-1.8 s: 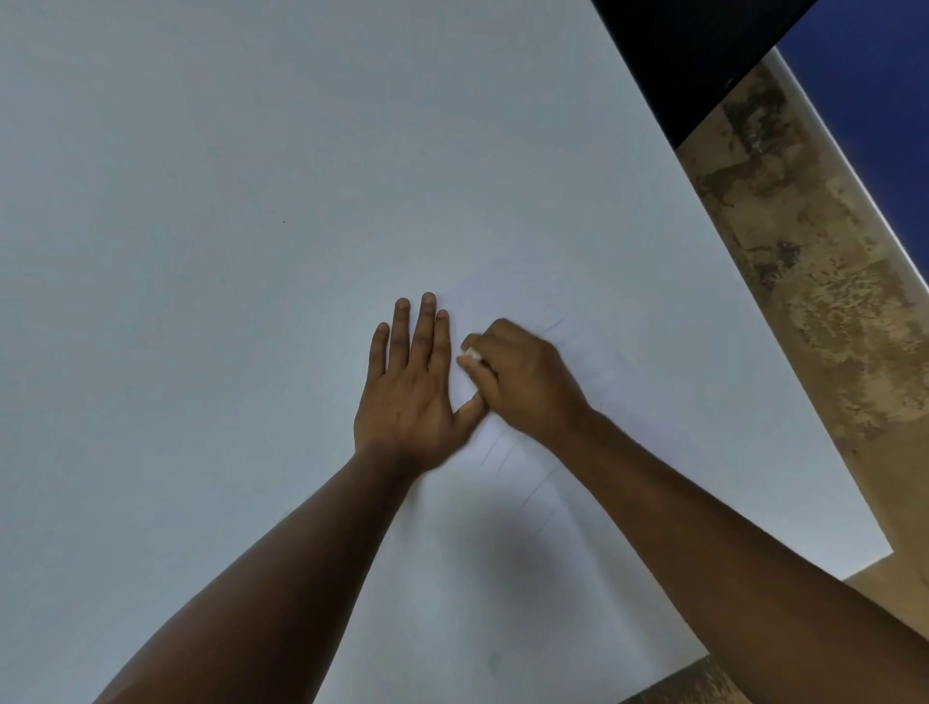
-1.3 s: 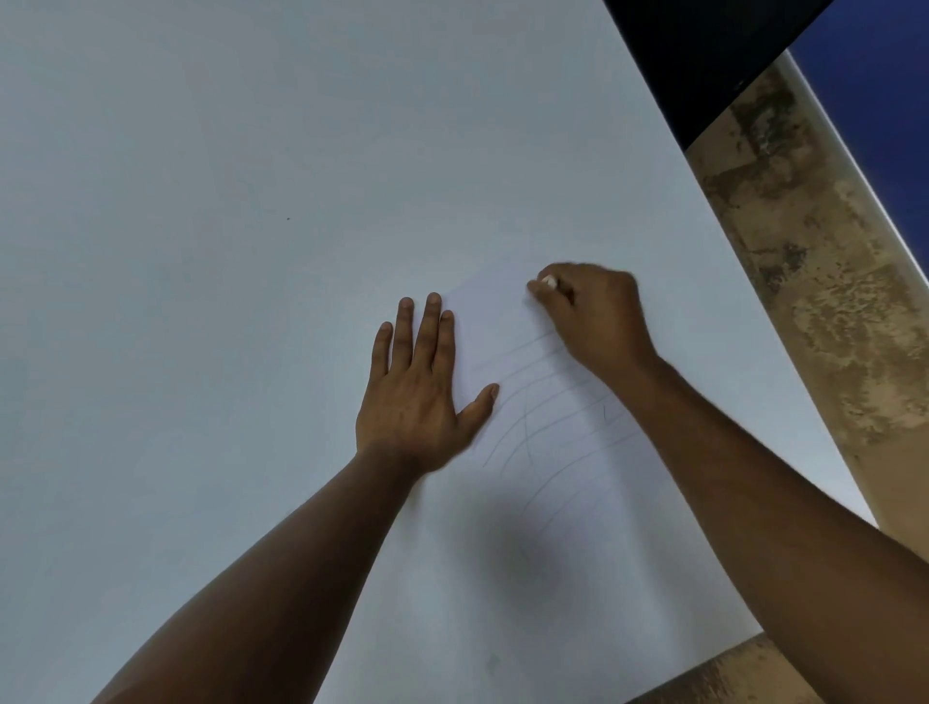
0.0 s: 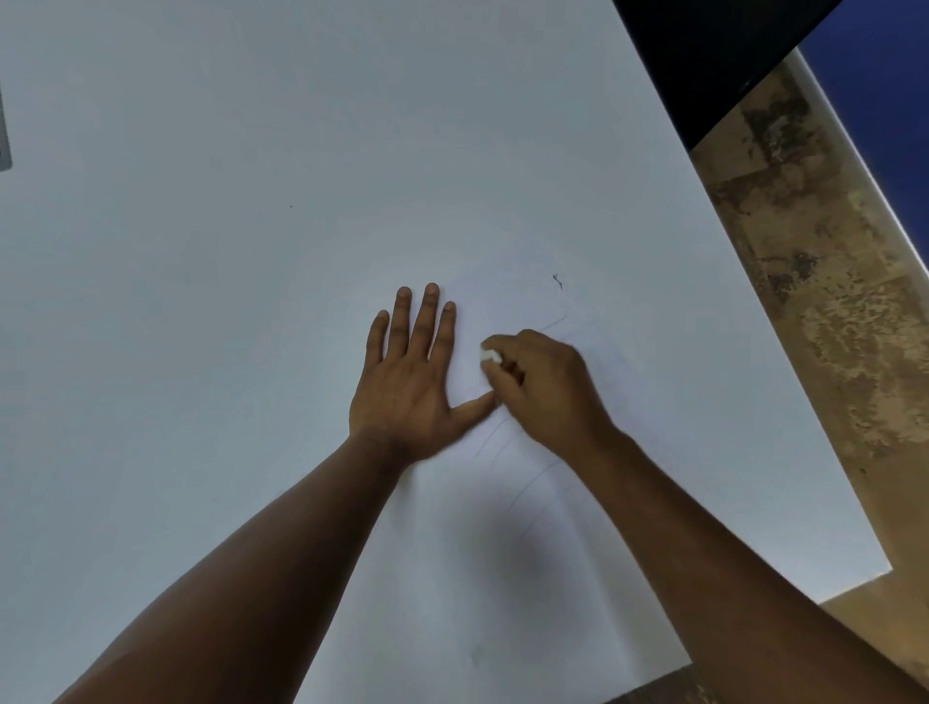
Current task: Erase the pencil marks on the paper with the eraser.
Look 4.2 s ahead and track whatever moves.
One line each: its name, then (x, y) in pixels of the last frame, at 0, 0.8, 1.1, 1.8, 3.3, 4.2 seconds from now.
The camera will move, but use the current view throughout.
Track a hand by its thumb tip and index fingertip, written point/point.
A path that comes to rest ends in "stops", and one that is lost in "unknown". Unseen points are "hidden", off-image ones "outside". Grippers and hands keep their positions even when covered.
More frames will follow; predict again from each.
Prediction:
small white eraser: (491, 356) (488, 356) (573, 313) (538, 320) (518, 292) (543, 340)
left hand: (494, 384)/(444, 299) (494, 387)/(441, 300) (499, 387)/(441, 297) (498, 388)/(433, 295) (499, 389)/(448, 300) (537, 363)/(495, 290)
right hand: (492, 356)/(487, 353) (492, 359)/(487, 350) (579, 311)/(574, 320) (541, 321)/(538, 324) (524, 291)/(528, 299) (540, 339)/(536, 330)

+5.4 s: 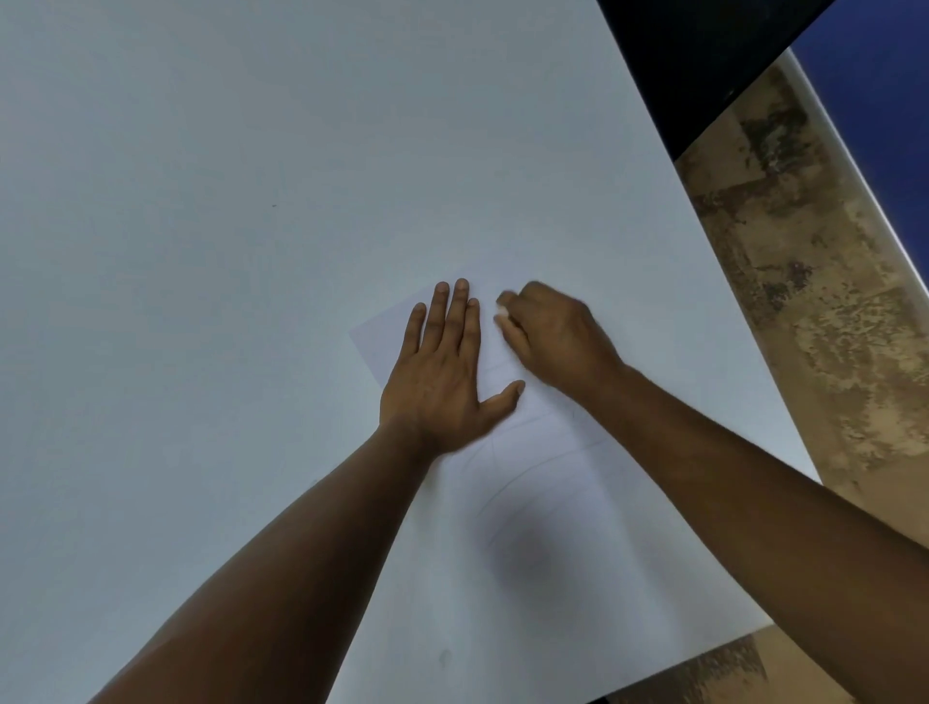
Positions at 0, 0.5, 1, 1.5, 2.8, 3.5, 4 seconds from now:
small white eraser: (502, 311) (515, 353) (495, 329) (441, 341) (404, 341) (441, 343) (430, 338)
white paper sheet with pencil lines: (508, 404) (508, 401) (492, 378) (465, 376) (439, 392) stops
left hand: (517, 376)/(468, 296) (487, 339)/(459, 285) (418, 389)/(372, 309) (420, 407)/(361, 306) (418, 408)/(368, 309) (418, 408)/(378, 311) (421, 419)/(372, 311)
right hand: (502, 310)/(507, 309) (510, 355)/(506, 348) (493, 335)/(491, 319) (441, 343)/(432, 332) (407, 343)/(403, 334) (442, 344)/(438, 341) (440, 324)/(431, 332)

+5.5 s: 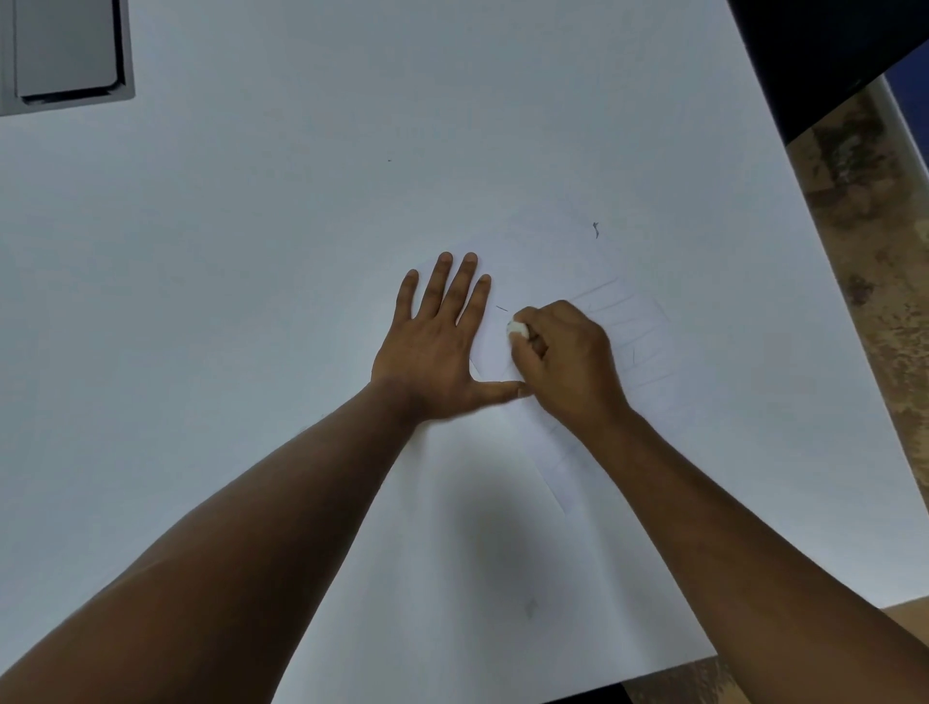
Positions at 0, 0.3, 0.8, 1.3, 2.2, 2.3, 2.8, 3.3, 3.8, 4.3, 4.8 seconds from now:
small white eraser: (518, 329) (562, 300) (544, 307) (581, 296) (601, 289) (631, 277) (604, 281) (620, 274) (574, 287) (601, 252) (569, 239)
right hand: (524, 328)/(521, 333) (566, 302)/(562, 306) (549, 310)/(545, 307) (582, 298)/(579, 292) (605, 291)/(611, 305) (639, 278)/(643, 291) (607, 282)/(612, 295) (625, 274)/(627, 286) (579, 286)/(573, 282) (612, 252)/(607, 263) (577, 239)/(572, 251)

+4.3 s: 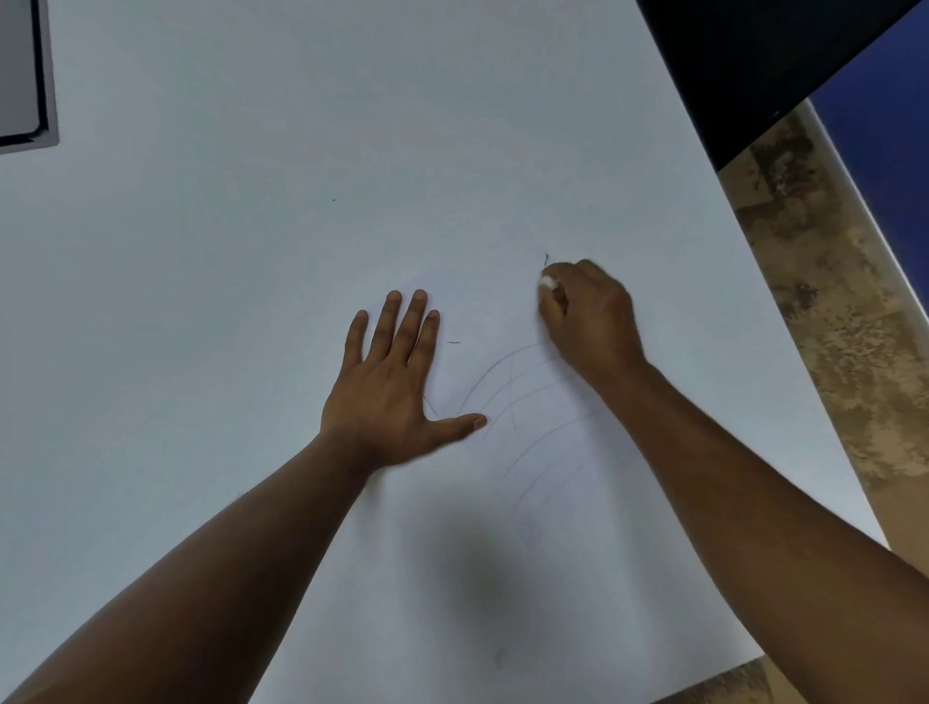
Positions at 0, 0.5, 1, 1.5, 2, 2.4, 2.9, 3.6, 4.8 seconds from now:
small white eraser: (549, 283) (517, 272) (510, 223) (526, 333) (496, 316) (479, 326) (455, 329) (452, 342) (477, 330)
white paper sheet with pencil lines: (518, 383) (518, 383) (518, 383) (519, 374) (517, 342) stops
right hand: (559, 283)/(555, 294) (524, 272)/(521, 284) (521, 227)/(522, 246) (527, 336)/(523, 337) (504, 309)/(501, 311) (484, 320)/(486, 327) (456, 326)/(451, 318) (458, 342)/(455, 337) (481, 330)/(480, 331)

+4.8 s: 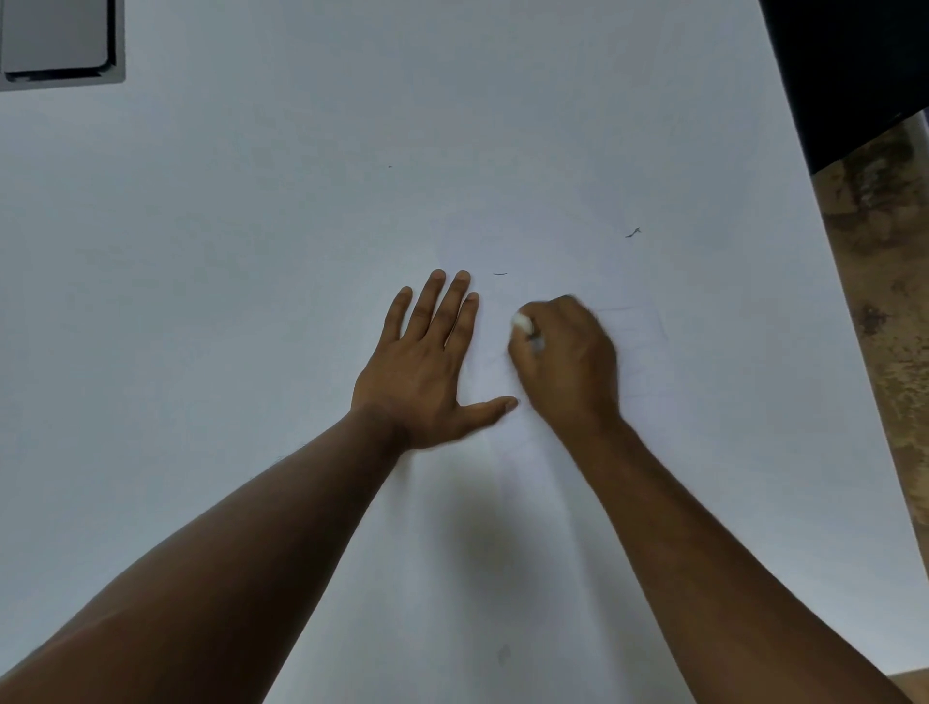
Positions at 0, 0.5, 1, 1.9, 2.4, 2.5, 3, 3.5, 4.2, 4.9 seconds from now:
small white eraser: (523, 324) (485, 341) (549, 302) (526, 239) (545, 206) (520, 234) (536, 189) (542, 237) (555, 296) (566, 343)
white paper sheet with pencil lines: (560, 338) (560, 338) (573, 367) (567, 358) (567, 358) (567, 358) (567, 358) (567, 358) (562, 362) (569, 352)
left hand: (510, 389)/(469, 290) (509, 391)/(467, 290) (501, 375)/(462, 284) (500, 374)/(472, 291) (502, 374)/(481, 294) (501, 375)/(478, 296) (501, 374)/(477, 291) (499, 375)/(474, 294) stops
right hand: (527, 324)/(525, 325) (488, 341)/(487, 338) (551, 306)/(547, 302) (532, 239)/(527, 235) (556, 206)/(555, 197) (528, 238)/(521, 220) (537, 183)/(536, 194) (547, 231)/(549, 241) (561, 289)/(561, 303) (565, 344)/(561, 331)

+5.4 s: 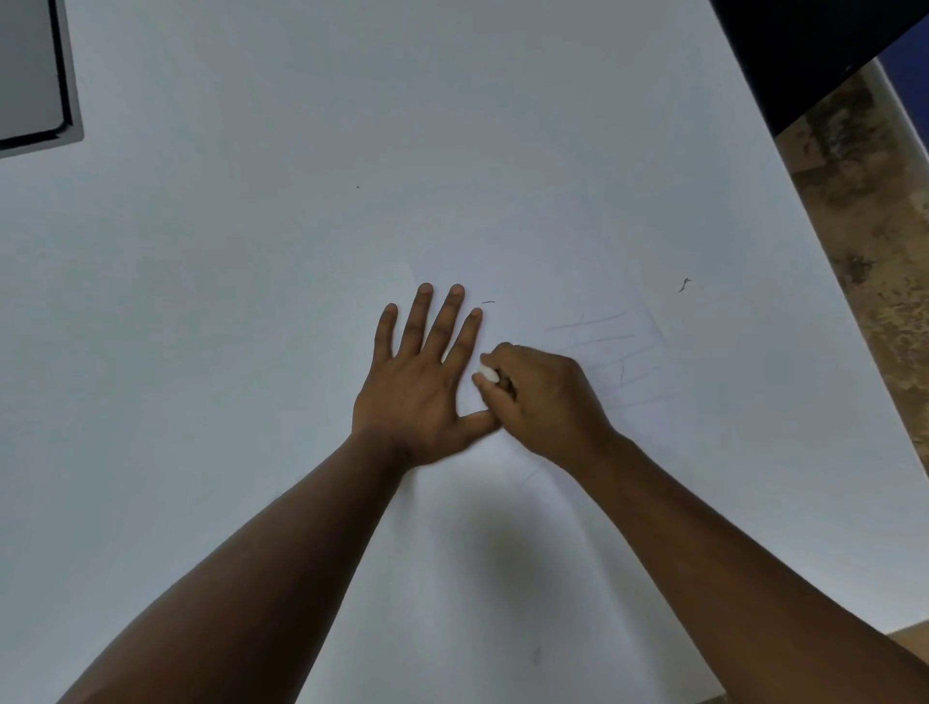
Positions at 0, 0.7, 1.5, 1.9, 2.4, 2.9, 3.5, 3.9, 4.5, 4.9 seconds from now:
small white eraser: (489, 373) (557, 321) (520, 343) (615, 314) (604, 315) (614, 302) (593, 315) (630, 302) (614, 305) (630, 293)
right hand: (482, 370)/(493, 373) (551, 314)/(561, 330) (515, 340)/(524, 349) (623, 314)/(625, 328) (609, 308)/(608, 323) (615, 296)/(616, 307) (589, 309)/(592, 321) (630, 297)/(627, 309) (626, 306)/(621, 314) (633, 293)/(627, 298)

